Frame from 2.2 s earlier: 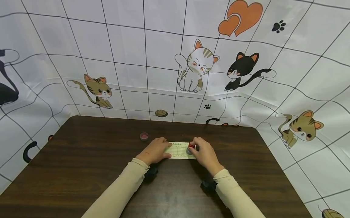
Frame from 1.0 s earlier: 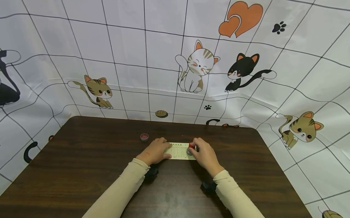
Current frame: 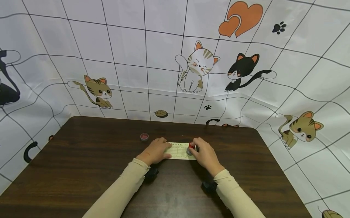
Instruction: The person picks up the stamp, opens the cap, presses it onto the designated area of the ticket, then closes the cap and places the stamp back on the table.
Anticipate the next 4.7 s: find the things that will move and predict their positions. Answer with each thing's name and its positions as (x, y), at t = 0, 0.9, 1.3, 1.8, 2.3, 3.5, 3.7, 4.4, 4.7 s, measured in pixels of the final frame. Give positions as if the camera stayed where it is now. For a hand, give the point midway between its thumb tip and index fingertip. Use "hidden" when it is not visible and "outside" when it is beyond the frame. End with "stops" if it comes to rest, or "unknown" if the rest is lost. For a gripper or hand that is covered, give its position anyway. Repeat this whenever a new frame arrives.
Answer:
red and grey stamp: (190, 149) (190, 149) (190, 149) (191, 149) (191, 149) (195, 144) (200, 138) (206, 133) (205, 134)
right hand: (187, 149) (188, 149) (188, 149) (188, 149) (188, 149) (193, 140) (199, 135) (208, 132) (206, 133)

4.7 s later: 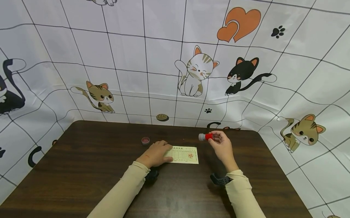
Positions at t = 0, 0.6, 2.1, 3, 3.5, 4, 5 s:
left hand: (171, 153) (171, 149) (150, 132) (146, 138) (146, 139) (146, 139) (150, 138)
right hand: (207, 136) (202, 138) stops

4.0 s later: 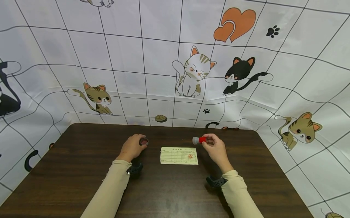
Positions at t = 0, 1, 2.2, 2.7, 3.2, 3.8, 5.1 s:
red and grey stamp: (200, 140) (198, 140) (198, 139) (196, 139) (195, 139) (194, 139) (186, 139)
round translucent stamp cap: (144, 142) (148, 139) (156, 136) (156, 135) (157, 136) (159, 136) (167, 138)
left hand: (144, 141) (148, 139) (155, 136) (156, 135) (158, 134) (159, 135) (168, 138)
right hand: (200, 139) (199, 139) (199, 138) (197, 138) (196, 138) (195, 138) (187, 139)

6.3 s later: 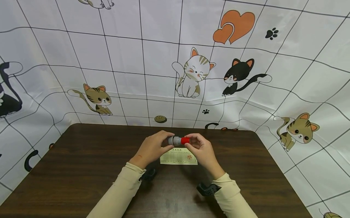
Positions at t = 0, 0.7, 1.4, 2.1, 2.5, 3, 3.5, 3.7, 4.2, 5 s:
red and grey stamp: (182, 141) (181, 142) (180, 143) (179, 143) (180, 143) (184, 141) (191, 139) (192, 139) (195, 139) (201, 138)
round translucent stamp cap: (171, 141) (172, 142) (172, 143) (172, 143) (173, 143) (178, 141) (185, 140) (186, 140) (189, 139) (195, 138)
left hand: (172, 141) (173, 142) (173, 144) (173, 143) (173, 143) (169, 140) (166, 139) (165, 139) (163, 138) (161, 140)
right hand: (183, 140) (182, 141) (181, 142) (180, 143) (181, 142) (186, 140) (192, 138) (193, 138) (196, 137) (202, 137)

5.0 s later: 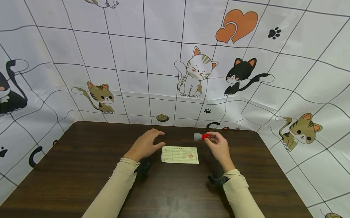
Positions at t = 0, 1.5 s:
red and grey stamp: (203, 137) (211, 136)
round translucent stamp cap: (197, 137) (208, 139)
left hand: (163, 139) (168, 156)

